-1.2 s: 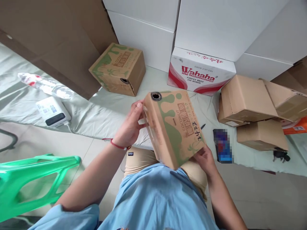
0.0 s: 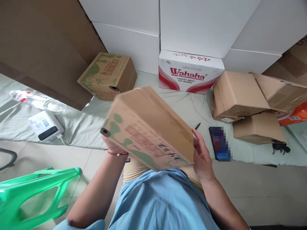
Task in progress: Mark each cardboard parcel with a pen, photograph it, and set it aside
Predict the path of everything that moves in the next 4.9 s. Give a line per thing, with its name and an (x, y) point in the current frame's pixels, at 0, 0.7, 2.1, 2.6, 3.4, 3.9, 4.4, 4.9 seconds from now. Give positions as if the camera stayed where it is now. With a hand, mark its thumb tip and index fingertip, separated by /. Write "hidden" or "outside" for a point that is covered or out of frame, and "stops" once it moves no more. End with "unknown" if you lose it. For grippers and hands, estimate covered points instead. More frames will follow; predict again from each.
coconut-print cardboard box marked 2422: (150, 129) (175, 145) (167, 152) (172, 137) (171, 152) (175, 146) (175, 145) (177, 143)
pen with black grip: (197, 127) (197, 127) (197, 127) hidden hidden hidden (205, 113) (175, 100)
left hand: (113, 120)/(130, 115) (139, 128)/(147, 129) (118, 125)/(124, 122) (138, 125)/(135, 122) (156, 196)/(167, 159) (177, 187)/(180, 159) (180, 185)/(182, 158) (189, 163)/(189, 144)
right hand: (190, 145)/(193, 130) (215, 151)/(216, 131) unknown

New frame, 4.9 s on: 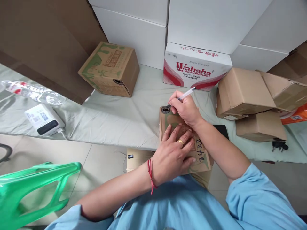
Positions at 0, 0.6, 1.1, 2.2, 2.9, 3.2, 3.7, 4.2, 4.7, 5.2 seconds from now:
pen with black grip: (183, 96) (177, 101) (176, 102) (182, 100) (178, 101) (177, 101) (178, 99) (181, 98) (183, 99) (219, 105)
right hand: (168, 101)/(171, 105) (165, 104)/(167, 108) (166, 107)/(167, 110) (173, 104)/(174, 108) (165, 103)/(167, 107) (164, 103)/(166, 107) (166, 102)/(168, 106) (170, 101)/(172, 105) (172, 104)/(174, 107) (210, 100)/(207, 99)

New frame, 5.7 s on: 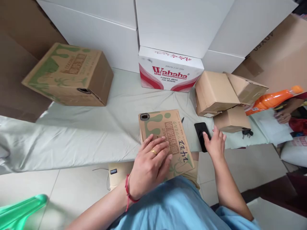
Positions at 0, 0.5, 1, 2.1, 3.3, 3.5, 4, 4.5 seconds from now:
coconut-print cardboard box marked 2422: (166, 142) (167, 144) (169, 141) (165, 139) (157, 133) stops
coconut-print cardboard box without a number: (72, 75) (72, 75) (72, 75) (72, 75) (72, 75) (75, 76) (70, 75) (76, 98)
black smartphone: (203, 136) (203, 134) (202, 136) (156, 125) (202, 137) stops
left hand: (170, 154)/(173, 150) (166, 181)/(169, 166) (171, 175)/(173, 162) (172, 172)/(176, 163) (94, 104)/(88, 101) (98, 96)/(89, 93) (81, 82)/(75, 90) (63, 117)/(41, 127)
right hand: (203, 133)/(212, 126) (198, 137)/(209, 134) (198, 141)/(209, 136) (154, 138)/(170, 121) (199, 140)/(207, 134) (204, 138)/(207, 135) (203, 142)/(201, 140) (181, 158)/(177, 159)

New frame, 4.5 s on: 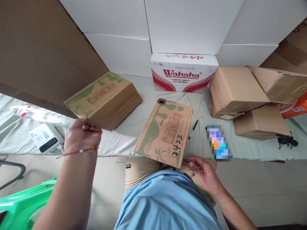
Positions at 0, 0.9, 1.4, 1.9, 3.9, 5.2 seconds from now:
coconut-print cardboard box marked 2422: (165, 134) (185, 133) (125, 93) (103, 83) stops
coconut-print cardboard box without a number: (103, 102) (113, 144) hidden hidden (161, 134) (161, 142)
left hand: (92, 117)/(78, 124) (83, 176)/(74, 181) unknown
right hand: (189, 163)/(186, 163) (200, 153)/(192, 151) (136, 102)/(137, 107) (150, 117)/(147, 124) unknown

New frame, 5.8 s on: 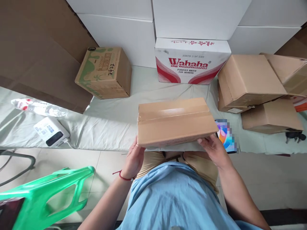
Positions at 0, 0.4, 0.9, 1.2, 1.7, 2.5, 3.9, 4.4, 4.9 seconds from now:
coconut-print cardboard box without a number: (175, 123) (178, 116) (160, 114) (162, 114) (176, 132) (184, 134) (154, 122) (175, 120) (174, 119)
pen with black grip: (200, 119) (200, 119) (200, 119) (200, 119) (200, 119) (200, 119) (200, 119) (224, 119) (284, 120)
left hand: (140, 139)/(146, 133) (140, 156)/(142, 134) (124, 134)/(129, 135) (128, 138)/(129, 142) (116, 149)/(125, 138) (148, 179)/(145, 149) (160, 159)/(164, 135) (177, 151)/(188, 131) (177, 151)/(188, 129)
right hand: (199, 138)/(198, 127) (207, 134)/(206, 122) (185, 155)/(188, 133) (193, 144)/(197, 123) unknown

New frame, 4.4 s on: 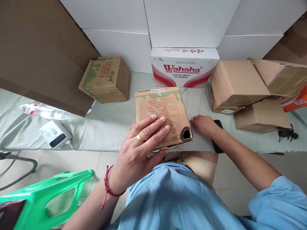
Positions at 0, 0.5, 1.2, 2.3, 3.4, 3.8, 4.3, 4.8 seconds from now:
coconut-print cardboard box without a number: (163, 119) (162, 119) (160, 120) (160, 120) (165, 123) (172, 87) (178, 87) (178, 88)
pen with black grip: (213, 118) (251, 116) (225, 142) (225, 141) (192, 132) (188, 131) stops
left hand: (167, 148)/(173, 128) (167, 147)/(173, 126) (166, 145)/(170, 128) (166, 146)/(171, 128) (152, 152)/(151, 137) (168, 117)/(165, 110) (174, 115)/(171, 110) (174, 118)/(178, 118)
right hand: (194, 124)/(192, 125) (238, 108)/(231, 109) (195, 132)/(194, 132) (195, 130)/(194, 132) (182, 155)/(182, 124) (182, 112)/(187, 90) (214, 141)/(229, 135) (212, 143)/(224, 134)

